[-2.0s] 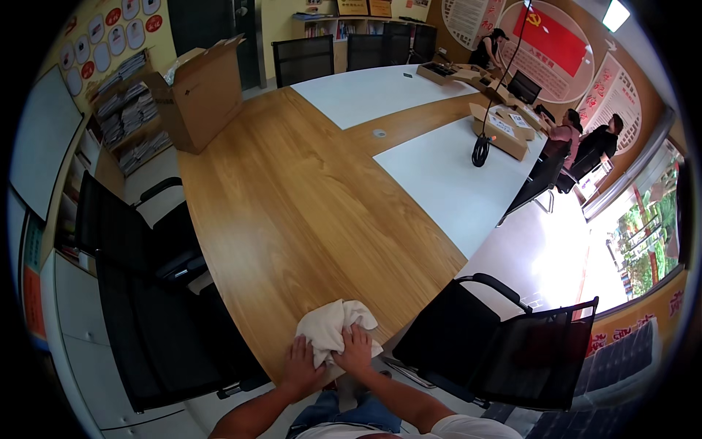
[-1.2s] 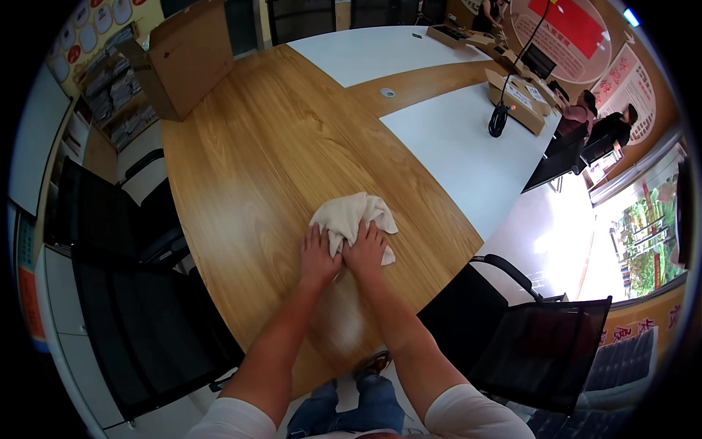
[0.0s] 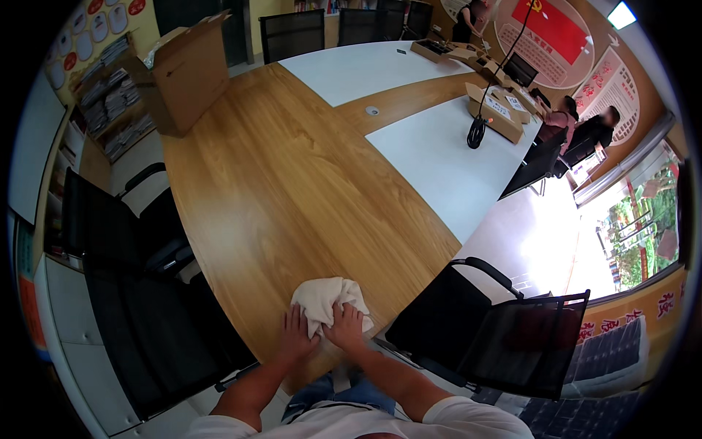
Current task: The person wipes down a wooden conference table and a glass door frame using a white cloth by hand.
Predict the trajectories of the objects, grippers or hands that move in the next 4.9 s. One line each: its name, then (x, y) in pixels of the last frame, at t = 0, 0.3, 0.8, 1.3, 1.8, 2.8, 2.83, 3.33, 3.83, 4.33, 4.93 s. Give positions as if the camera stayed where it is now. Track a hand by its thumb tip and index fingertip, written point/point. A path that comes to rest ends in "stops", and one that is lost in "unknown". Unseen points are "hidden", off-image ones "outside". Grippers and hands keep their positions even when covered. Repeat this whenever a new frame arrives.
white cloth: (329, 301) (328, 258) (330, 216) (329, 214) (323, 274) (320, 317) (320, 315) (315, 277) (313, 241) (314, 290) (319, 325)
left hand: (317, 334)/(304, 312) (317, 288)/(303, 265) (318, 242)/(305, 223) (318, 238)/(306, 220) (311, 305)/(298, 284) (315, 337)/(304, 318) (315, 335)/(304, 316) (310, 298)/(300, 276) (306, 258)/(297, 238) (310, 307)/(299, 287) (315, 346)/(303, 325)
right hand: (323, 324)/(334, 302) (323, 278)/(334, 261) (324, 235)/(335, 222) (323, 232)/(336, 220) (319, 296)/(330, 277) (318, 338)/(333, 315) (317, 336)/(333, 314) (314, 297)/(328, 276) (311, 258)/(327, 238) (315, 309)/(330, 286) (321, 345)/(332, 320)

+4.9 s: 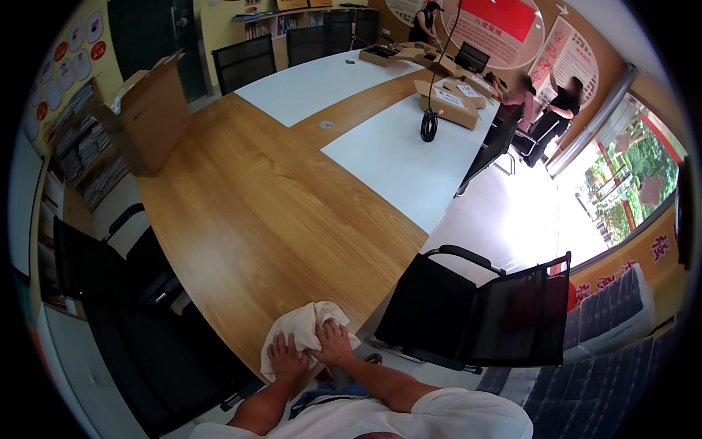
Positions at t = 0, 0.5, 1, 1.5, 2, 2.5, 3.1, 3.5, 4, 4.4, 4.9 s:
white cloth: (306, 333) (305, 299) (302, 272) (300, 259) (304, 298) (309, 330) (306, 327) (294, 340) (265, 324) (286, 317) (297, 349)
left hand: (306, 353)/(291, 335) (303, 322)/(288, 301) (297, 292)/(284, 272) (295, 277)/(283, 258) (302, 314)/(287, 295) (303, 356)/(280, 337) (280, 336)/(280, 325) (277, 338)/(295, 329) (262, 333)/(260, 323) (311, 353)/(291, 335) (284, 373)/(281, 368)
right hand: (311, 351)/(317, 326) (306, 318)/(313, 293) (301, 288)/(311, 265) (300, 274)/(311, 251) (305, 314)/(317, 291) (318, 343)/(331, 316) (313, 331)/(316, 321) (311, 348)/(323, 323) (269, 362)/(285, 333) (290, 321)/(297, 311) (303, 355)/(310, 336)

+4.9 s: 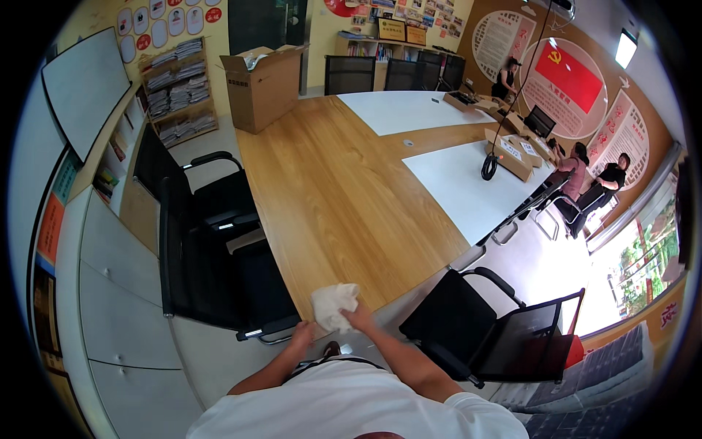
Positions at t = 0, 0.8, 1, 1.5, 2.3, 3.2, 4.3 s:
white cloth: (335, 305) (288, 348) (242, 332) (169, 305) (137, 199) (139, 162) (160, 139)
left hand: (315, 322)/(312, 320) (276, 359)/(268, 343) (231, 361)/(220, 336) (149, 344)/(147, 325) (121, 250)/(125, 242) (149, 139)/(151, 130) (159, 142)/(166, 143)
right hand: (339, 310)/(349, 298) (291, 351)/(297, 341) (245, 344)/(257, 329) (170, 320)/(186, 304) (135, 206)/(148, 195) (137, 163)/(150, 156) (158, 129)/(166, 132)

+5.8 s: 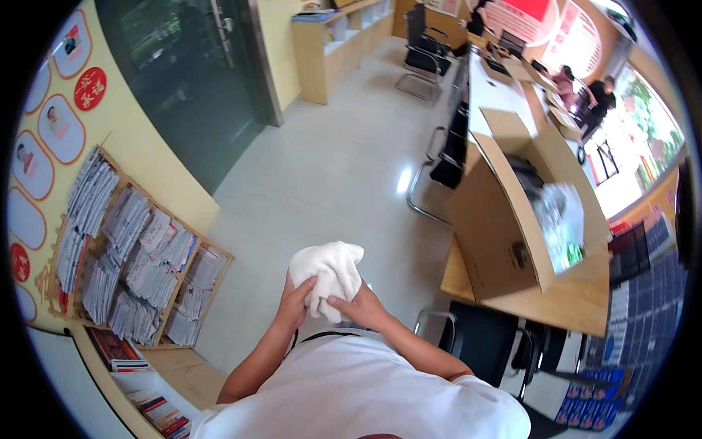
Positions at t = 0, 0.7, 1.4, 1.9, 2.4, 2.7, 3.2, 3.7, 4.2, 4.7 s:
white cloth: (326, 278) (304, 166) (281, 87) (281, 50) (281, 35) (274, 18) (262, 8) (261, 19) (265, 19) (264, 26)
left hand: (313, 277)/(308, 261) (288, 169)/(289, 172) (276, 90)/(274, 95) (274, 57)/(272, 57) (255, 41)/(251, 39) (251, 7)/(246, 3) outside outside outside outside
right hand: (329, 298)/(341, 268) (300, 187)/(309, 158) (272, 98)/(276, 83) (279, 55)/(282, 51) (277, 40)/(283, 37) (269, 22)/(275, 19) (255, 13)/(263, 8) (252, 23)/(259, 17) (255, 24)/(261, 19) (254, 30)/(264, 27)

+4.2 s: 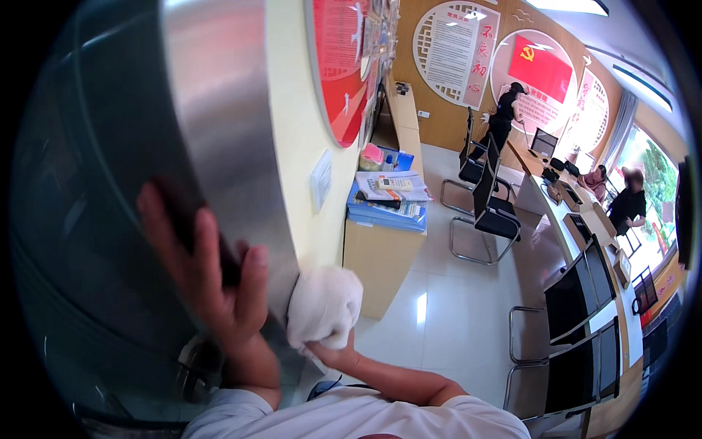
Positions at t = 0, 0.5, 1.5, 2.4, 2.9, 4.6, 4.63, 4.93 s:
white cloth: (325, 307) (321, 323) (307, 288) (292, 297) (300, 313) (284, 288) (283, 285) (308, 349)
left hand: (248, 250)/(203, 203) (252, 234)/(221, 189) (357, 167)/(321, 164) (338, 153)/(269, 198) (356, 137)/(282, 179) (332, 124)/(290, 160) (330, 123)/(287, 161) (331, 120)/(284, 164)
right hand: (297, 339)/(308, 302) (295, 346)/(316, 317) (289, 319)/(311, 285) (275, 338)/(303, 286) (279, 341)/(315, 303) (263, 328)/(303, 278) (260, 326)/(301, 276) (289, 365)/(314, 334)

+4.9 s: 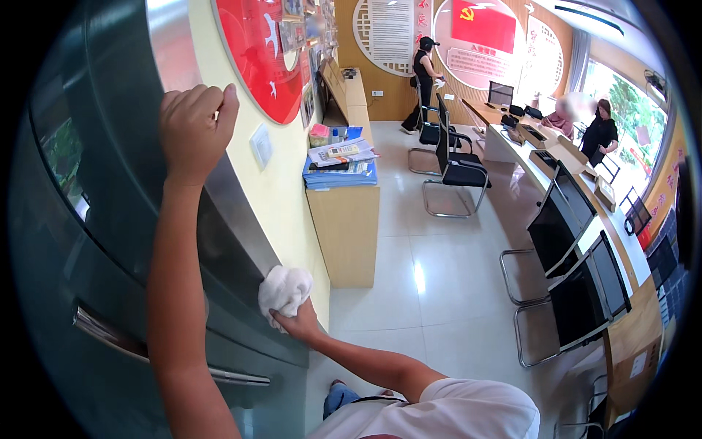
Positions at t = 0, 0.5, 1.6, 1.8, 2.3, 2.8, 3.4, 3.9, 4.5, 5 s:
white cloth: (284, 293) (266, 268) (263, 269) (276, 284) (283, 292) (281, 288) (274, 272) (285, 281) (285, 297) (243, 242)
right hand: (270, 310)/(287, 279) (257, 297)/(277, 258) (250, 299)/(267, 258) (262, 306)/(279, 270) (271, 313)/(281, 281) (267, 308)/(279, 276) (265, 290)/(280, 261) (277, 270)/(279, 262) (275, 315)/(282, 289) (237, 276)/(253, 236)

